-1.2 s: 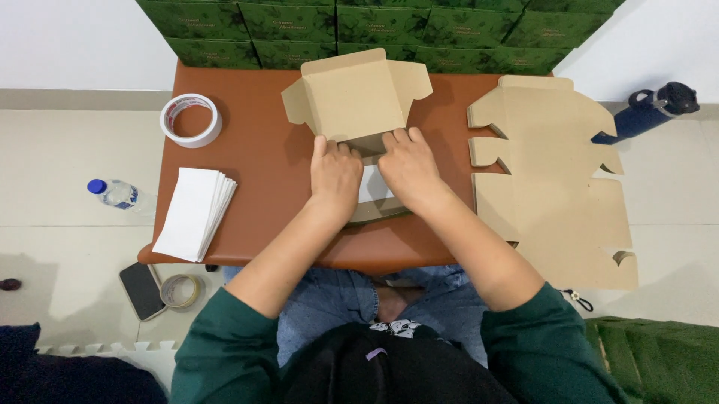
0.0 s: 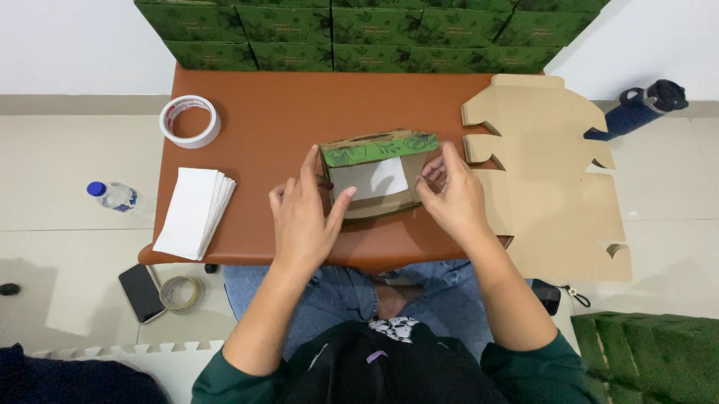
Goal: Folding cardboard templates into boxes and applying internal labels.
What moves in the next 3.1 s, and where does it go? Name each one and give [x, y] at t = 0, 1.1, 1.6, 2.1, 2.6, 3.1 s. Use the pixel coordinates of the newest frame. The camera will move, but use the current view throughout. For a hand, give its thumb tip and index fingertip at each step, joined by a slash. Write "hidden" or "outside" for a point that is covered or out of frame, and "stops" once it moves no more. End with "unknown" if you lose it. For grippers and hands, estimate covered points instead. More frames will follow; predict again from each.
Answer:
floral-print cardboard box with green sides: [376, 174] [372, 172] [372, 172] [371, 172] [375, 173] [456, 144]
left hand: [353, 191]/[313, 149] [345, 217]/[344, 205] [337, 212]/[340, 209] [330, 210]/[338, 211] [343, 219]/[329, 187] [402, 197]/[399, 153]
right hand: [418, 183]/[427, 163] [420, 198]/[416, 188] [424, 202]/[418, 195] [424, 203]/[417, 202] [412, 217]/[414, 174] [495, 196]/[509, 160]

